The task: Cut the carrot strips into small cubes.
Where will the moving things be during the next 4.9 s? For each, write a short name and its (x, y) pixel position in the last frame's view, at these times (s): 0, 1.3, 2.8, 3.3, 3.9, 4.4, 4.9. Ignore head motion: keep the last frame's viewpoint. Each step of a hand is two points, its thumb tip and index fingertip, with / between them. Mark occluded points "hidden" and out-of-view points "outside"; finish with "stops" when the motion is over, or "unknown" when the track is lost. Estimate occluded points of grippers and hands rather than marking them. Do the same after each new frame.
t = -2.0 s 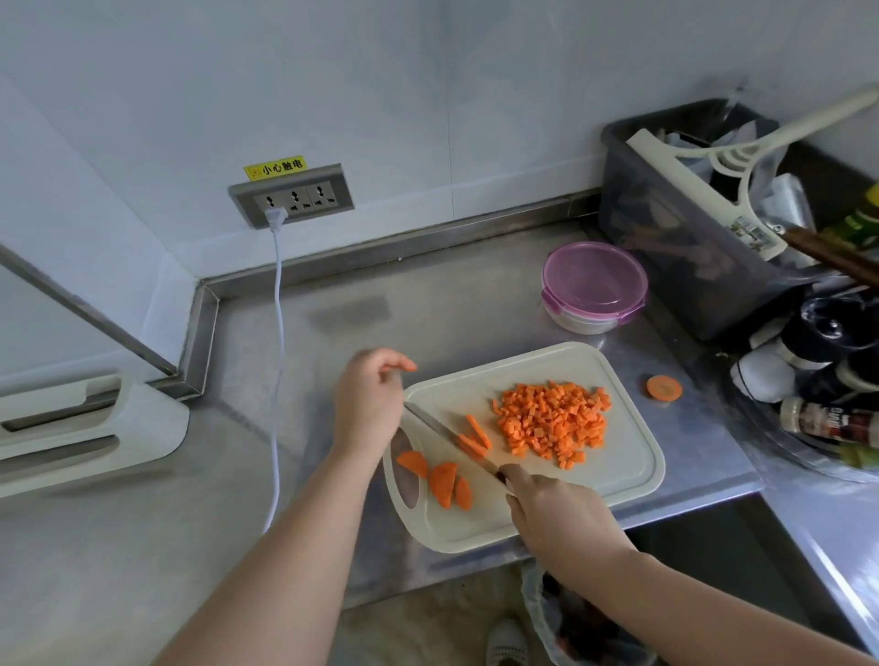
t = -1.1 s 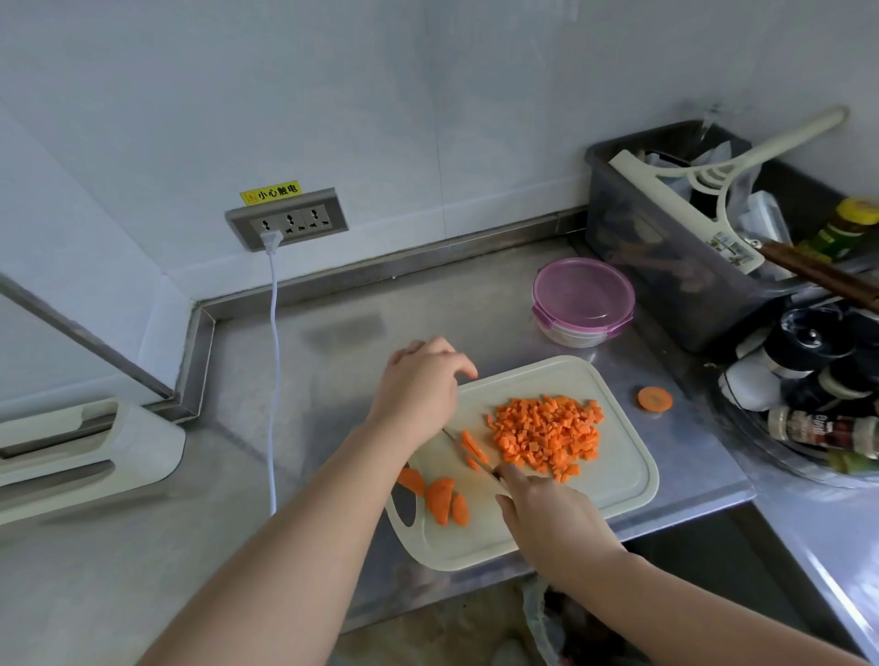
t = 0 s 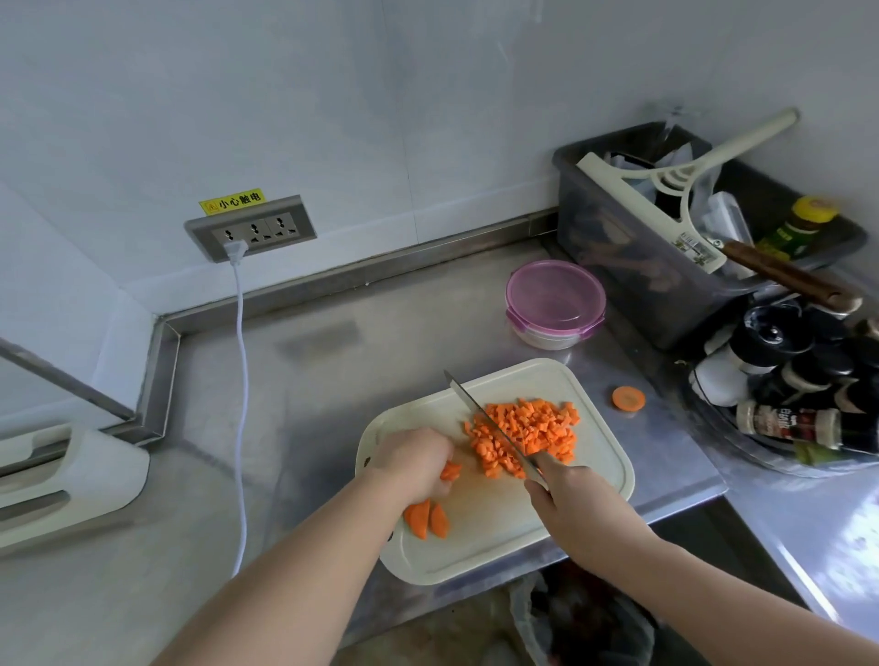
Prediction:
kitchen knife: (503, 435) (475, 465) (464, 456) (464, 459) (473, 451) (459, 462) (457, 464)
right hand: (525, 472)/(528, 466) (494, 502)/(492, 500) (488, 494)/(487, 498) (501, 512)/(486, 492) (503, 491)/(497, 492) (502, 515)/(485, 492) (499, 513)/(486, 494)

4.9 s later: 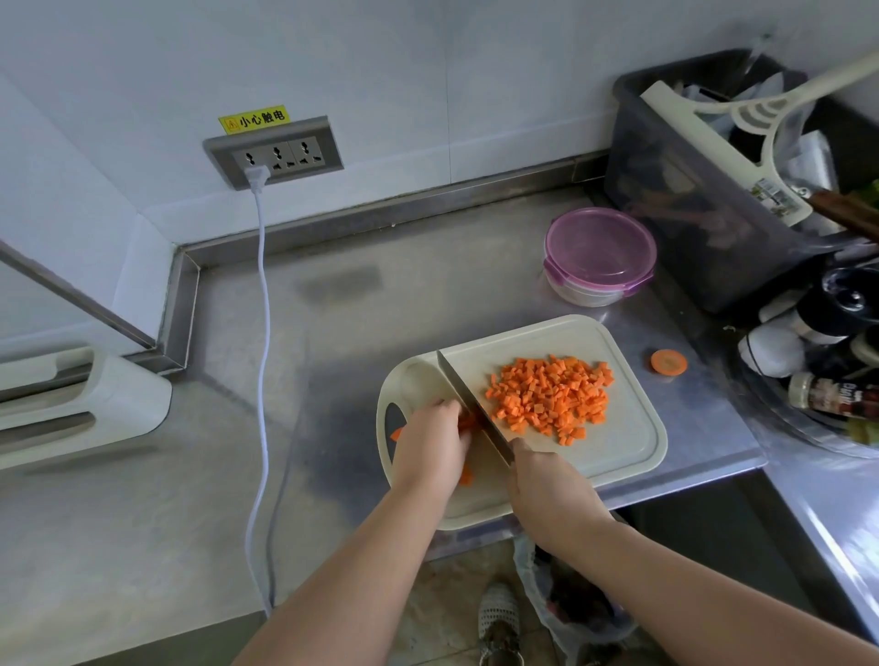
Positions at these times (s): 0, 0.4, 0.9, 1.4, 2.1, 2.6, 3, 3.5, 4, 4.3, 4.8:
kitchen knife: (482, 416) (482, 415) (474, 418) (479, 418) (550, 384) (571, 413) (548, 396) (512, 401) (526, 404) (524, 402) (526, 396)
half-round carrot slice: (396, 434) (396, 434) (396, 434) (396, 434) (396, 434) (396, 434) hidden hidden hidden hidden (444, 414)
half-round carrot slice: (452, 481) (452, 481) (452, 481) (452, 481) (452, 481) (452, 481) (452, 481) (452, 481) (454, 471) (454, 470) (456, 437)
left hand: (463, 421)/(460, 425) (459, 425)/(462, 422) (456, 420)/(451, 430) (461, 422)/(456, 426) (473, 390)/(477, 380) (520, 371)/(550, 374) (456, 344)/(488, 325) (452, 473)/(440, 431) (447, 471)/(442, 438) (445, 477)/(449, 449) (444, 425)/(448, 420)
right hand: (523, 467)/(509, 448) (517, 460)/(508, 453) (514, 475)/(498, 451) (512, 463)/(502, 462) (583, 414)/(574, 385) (589, 415)/(580, 385) (580, 415)/(567, 385) (541, 436)/(538, 442) (555, 443)/(551, 448) (553, 444)/(547, 447) (556, 437)/(548, 439)

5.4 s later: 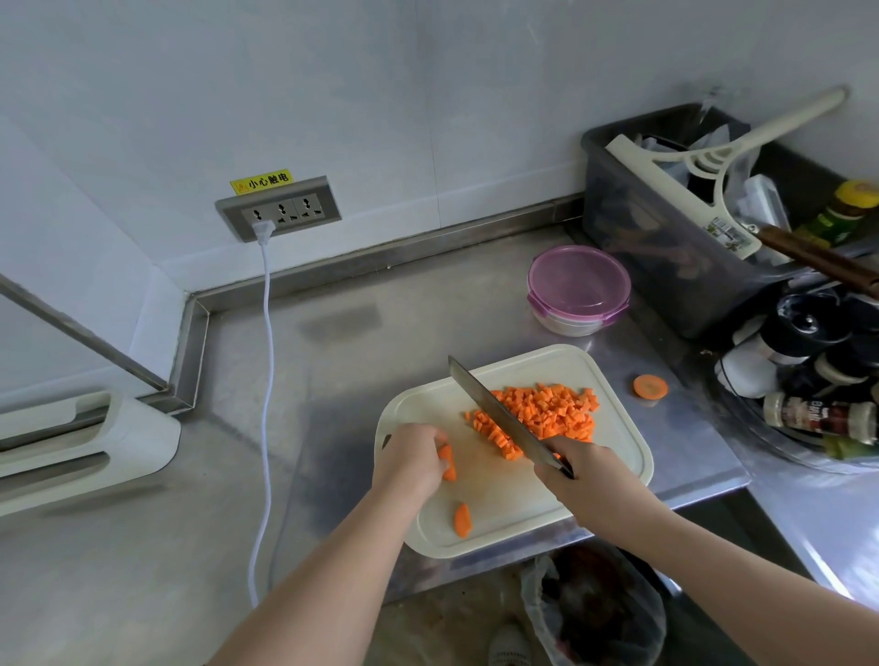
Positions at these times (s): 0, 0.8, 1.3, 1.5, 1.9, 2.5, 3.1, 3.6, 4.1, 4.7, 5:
kitchen knife: (508, 420) (499, 430) (502, 431) (507, 432) (507, 433) (506, 434) (504, 435) (493, 450) (483, 450) stops
half-round carrot slice: (441, 444) (409, 467) (449, 469) (446, 463) (450, 462) (460, 457) (466, 461) hidden hidden hidden hidden
half-round carrot slice: (448, 464) (445, 463) (466, 459) (467, 465) (467, 465) (467, 465) (467, 465) hidden hidden hidden hidden
left hand: (442, 451)/(441, 429) (408, 466)/(406, 453) (459, 456)/(455, 455) (442, 445)/(426, 433) (447, 456)/(437, 459) (463, 450)/(457, 452) (460, 503)/(457, 504) (460, 454)/(452, 450) (461, 449)/(467, 446) (470, 463)/(463, 446) (472, 456)/(465, 442)
right hand: (536, 457)/(529, 462) (527, 466)/(526, 478) (529, 465)/(524, 470) (536, 466)/(534, 479) (535, 470)/(535, 480) (533, 471)/(540, 486) (531, 471)/(536, 485) (520, 485)/(514, 490) (509, 488)/(499, 481) stops

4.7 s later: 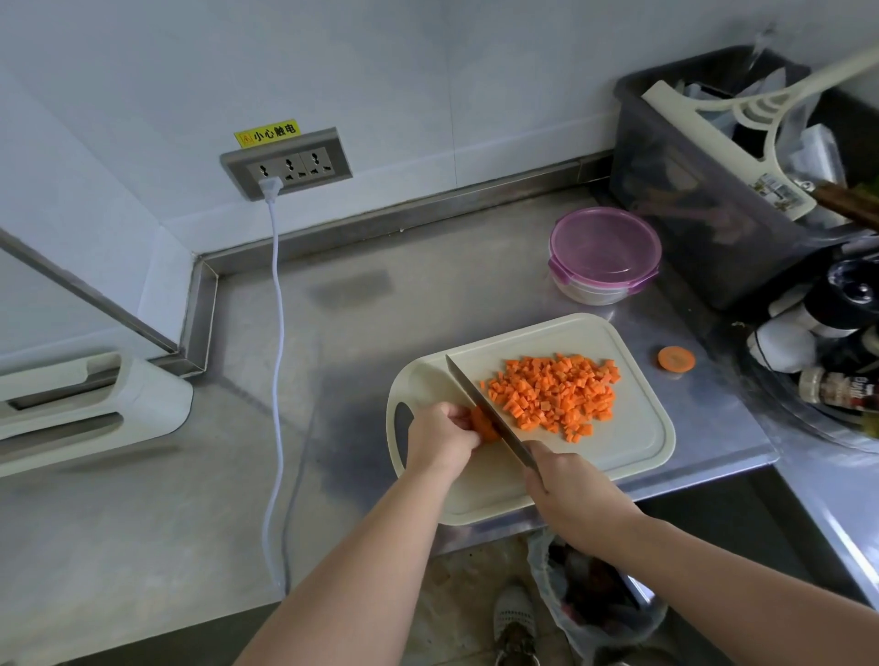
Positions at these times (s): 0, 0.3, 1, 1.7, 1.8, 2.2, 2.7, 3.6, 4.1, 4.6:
right hand: (523, 459)/(515, 450) (521, 455)/(515, 454) (522, 454)/(514, 457) (525, 457)/(515, 444) (529, 466)/(518, 445) (535, 474)/(515, 441) (534, 463)/(518, 451) (530, 475)/(513, 446) (530, 471)/(512, 446) (522, 462)/(512, 458)

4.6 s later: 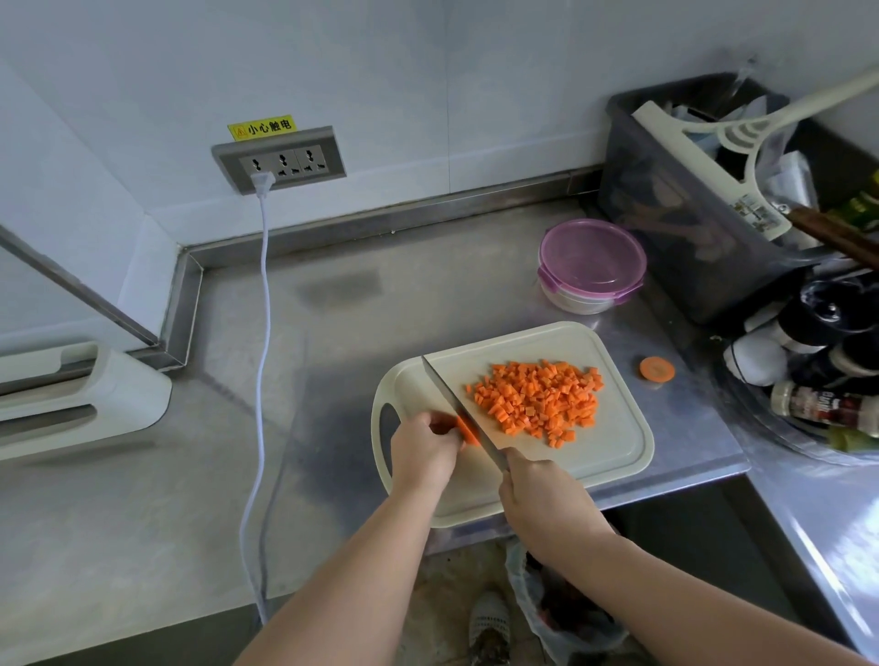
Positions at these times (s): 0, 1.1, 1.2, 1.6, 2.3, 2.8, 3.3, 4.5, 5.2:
kitchen knife: (470, 419) (466, 419) (464, 420) (451, 456) (499, 496) (543, 501) (559, 406) (513, 428) (510, 425)
stack of carrot pieces: (466, 431) (454, 429) (454, 430) (454, 449) (466, 476) (463, 470) (473, 469) stops
left hand: (462, 429)/(463, 422) (454, 423)/(452, 418) (454, 423)/(453, 418) (341, 365)/(346, 348) (477, 480)/(482, 454) (469, 475)/(477, 451) (487, 463)/(472, 448) (462, 428)/(469, 415) (476, 433)/(461, 410)
right hand: (506, 466)/(496, 462) (503, 466)/(493, 451) (504, 461)/(490, 446) (530, 507)/(507, 470) (585, 521)/(528, 486) (630, 500)/(596, 489) (609, 438)/(583, 422) (548, 467)/(558, 490) (544, 463)/(553, 485)

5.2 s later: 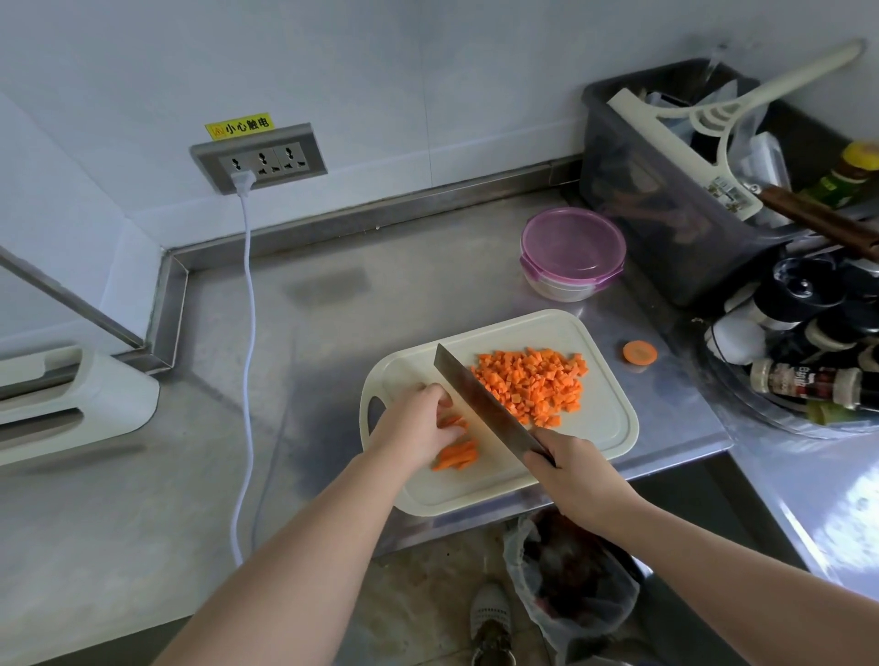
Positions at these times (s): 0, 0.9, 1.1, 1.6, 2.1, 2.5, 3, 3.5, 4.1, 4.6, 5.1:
kitchen knife: (494, 412) (497, 411) (495, 413) (481, 414) (475, 413) (482, 400) (473, 415) (468, 415) (490, 399) (485, 410) (474, 408)
stack of carrot pieces: (456, 456) (456, 456) (456, 456) (456, 456) (456, 456) (456, 456) (456, 456) (456, 456) (456, 456) (460, 452) (446, 421)
loose carrot strip: (450, 420) (454, 415) (450, 419) (460, 414) (458, 415) (457, 412) (454, 417) (454, 417) (465, 398) hidden hidden
left hand: (463, 422)/(448, 400) (460, 414)/(455, 412) (461, 417)/(453, 402) (458, 413)/(452, 412) (454, 414)/(452, 413) (455, 411)/(457, 414) (456, 414)/(452, 410) (453, 412)/(447, 414) (462, 402)/(462, 404) (472, 467)/(455, 423) (452, 419)/(440, 402)
right hand: (530, 448)/(537, 468) (532, 448)/(541, 465) (530, 450)/(536, 468) (516, 442)/(506, 438) (521, 457)/(507, 439) (516, 435)/(510, 432) (515, 446)/(504, 441) (513, 447)/(496, 432) (526, 431)/(527, 441) (523, 441)/(518, 446) (509, 437)/(504, 447)

